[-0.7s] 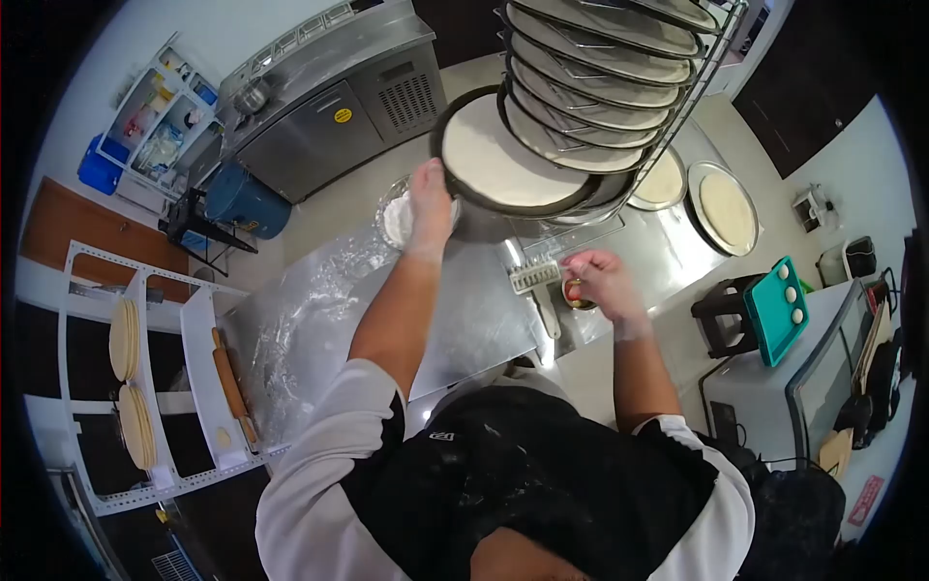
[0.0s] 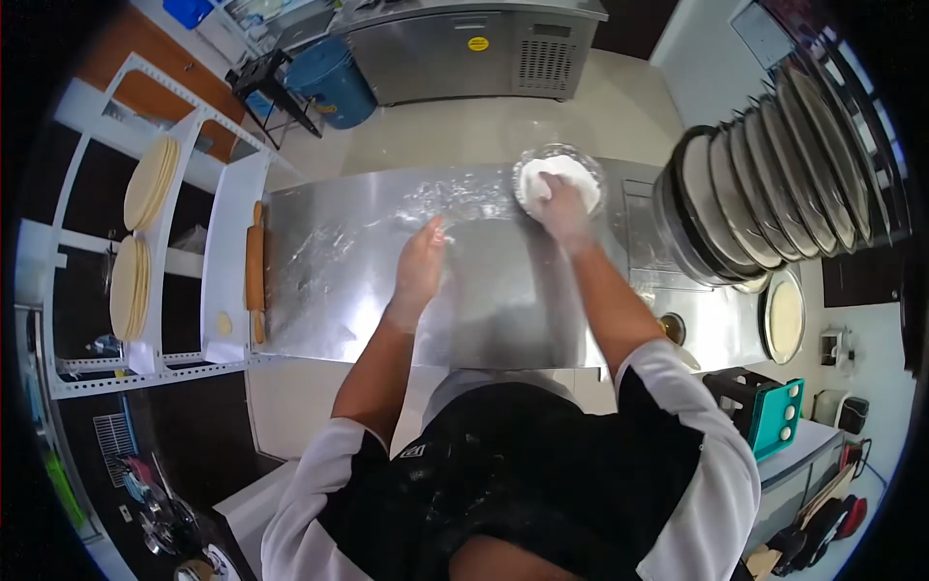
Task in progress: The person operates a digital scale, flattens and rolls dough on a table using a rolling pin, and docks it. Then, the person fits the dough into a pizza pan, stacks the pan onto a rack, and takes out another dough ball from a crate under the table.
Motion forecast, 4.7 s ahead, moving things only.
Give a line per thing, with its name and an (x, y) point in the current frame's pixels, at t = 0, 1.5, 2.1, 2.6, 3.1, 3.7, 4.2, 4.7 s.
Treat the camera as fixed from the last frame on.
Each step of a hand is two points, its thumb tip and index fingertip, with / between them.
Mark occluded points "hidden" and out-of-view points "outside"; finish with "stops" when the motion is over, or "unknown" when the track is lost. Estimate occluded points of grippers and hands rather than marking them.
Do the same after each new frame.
blue plastic crate: hidden (348, 362) (370, 325) (419, 302) (450, 311) (450, 314) (446, 321) (450, 326)
dough ball: hidden hidden hidden (367, 330) (401, 283) (403, 264) (401, 287) (397, 287)
left hand: (445, 239)/(444, 221) (363, 393)/(368, 387) (336, 344)/(335, 339) (328, 332)/(332, 325) (396, 269)/(394, 281) (396, 251)/(392, 251) (405, 276)/(405, 271) (392, 267)/(399, 268)
right hand: (536, 200)/(536, 190) (374, 393)/(352, 367) (404, 336)/(411, 327) (452, 324)/(445, 314) (473, 327)/(467, 318) (484, 333)/(480, 325) (474, 335)/(472, 327) (472, 337)/(471, 327)

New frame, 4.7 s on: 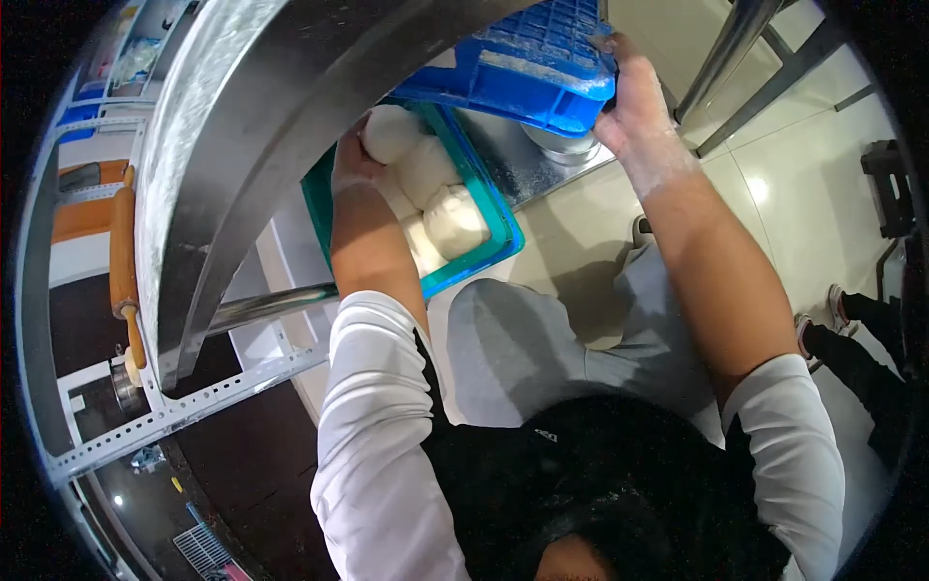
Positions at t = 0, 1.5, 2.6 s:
blue plastic crate: (520, 70) (372, 209) (154, 339)
dough ball: (390, 134) (305, 414) (165, 533)
left hand: (366, 111)/(383, 110) (287, 411)/(287, 380) (170, 527)/(166, 489)
right hand: (592, 29)/(571, 27) (458, 177)/(458, 157) (162, 382)/(186, 408)

